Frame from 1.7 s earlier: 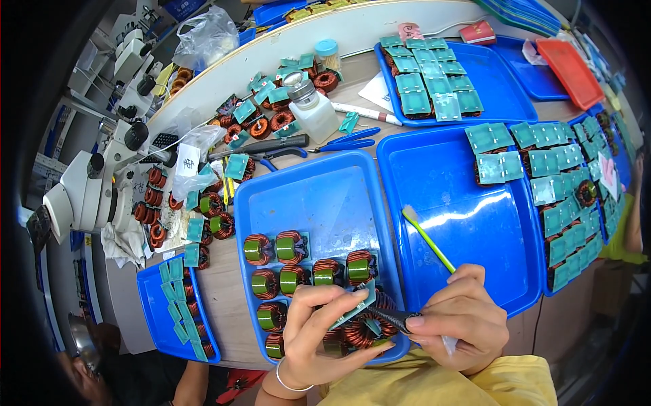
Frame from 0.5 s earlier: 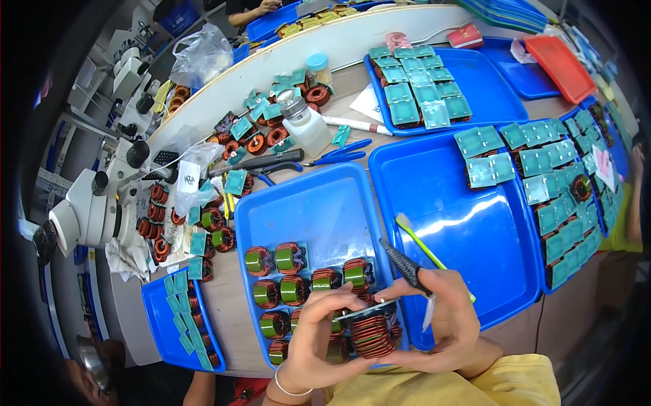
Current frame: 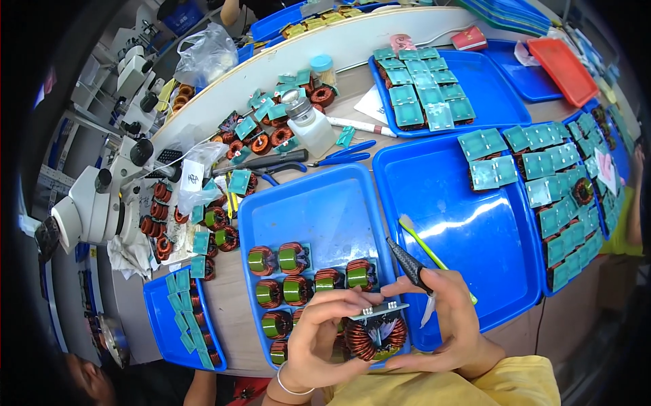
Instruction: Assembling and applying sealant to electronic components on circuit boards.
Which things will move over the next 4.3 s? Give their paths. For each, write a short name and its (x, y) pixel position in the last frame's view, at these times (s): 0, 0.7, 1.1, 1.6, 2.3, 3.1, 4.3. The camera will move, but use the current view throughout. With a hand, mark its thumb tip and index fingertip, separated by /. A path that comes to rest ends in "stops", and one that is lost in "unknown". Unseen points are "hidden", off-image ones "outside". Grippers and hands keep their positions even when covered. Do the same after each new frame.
copper coil with green tape on a circuit board: (375, 332) (380, 340) (379, 339) (377, 336) (383, 341) (327, 247) (325, 248)
copper coil with green tape on a circuit board: (226, 238) (226, 238) (226, 238) (226, 238) (226, 238) (226, 238) (380, 317)
black sealant piping cone: (414, 271) (430, 284) (431, 279) (431, 274) (418, 268) (433, 236) (420, 264)
left hand: (379, 357)/(358, 307) (382, 354)/(358, 313) (383, 357)/(357, 313) (392, 363)/(353, 308) (375, 354)/(387, 335) (328, 260)/(318, 225) (379, 342)/(372, 290)
right hand: (385, 363)/(413, 272) (394, 351)/(440, 284) (391, 359)/(433, 282) (388, 364)/(433, 278) (388, 349)/(423, 265) (424, 294)/(437, 231) (384, 341)/(422, 268)

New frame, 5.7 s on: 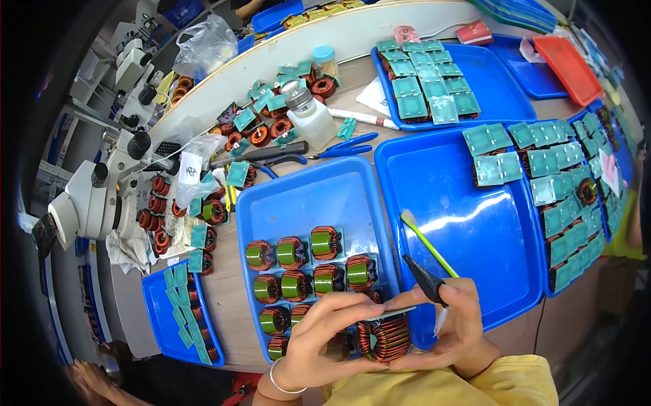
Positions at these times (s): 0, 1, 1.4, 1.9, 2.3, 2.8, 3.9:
copper coil with green tape on a circuit board: (384, 334) (366, 335) (378, 326) (379, 324) (378, 325) (378, 328) (378, 320)
black sealant piping cone: (428, 283) (410, 285) (434, 283) (437, 290) (426, 282) (426, 275) (427, 325)
left hand: (388, 367)/(373, 308) (383, 364)/(362, 310) (378, 352)/(357, 303) (380, 348)/(364, 301) (382, 352)/(358, 299) (377, 357)/(356, 294) (374, 347)/(357, 296)
right hand: (383, 360)/(427, 286) (382, 352)/(410, 289) (389, 347)/(434, 284) (389, 353)/(440, 295) (386, 354)/(430, 291) (386, 353)/(426, 278) (412, 349)/(434, 324)

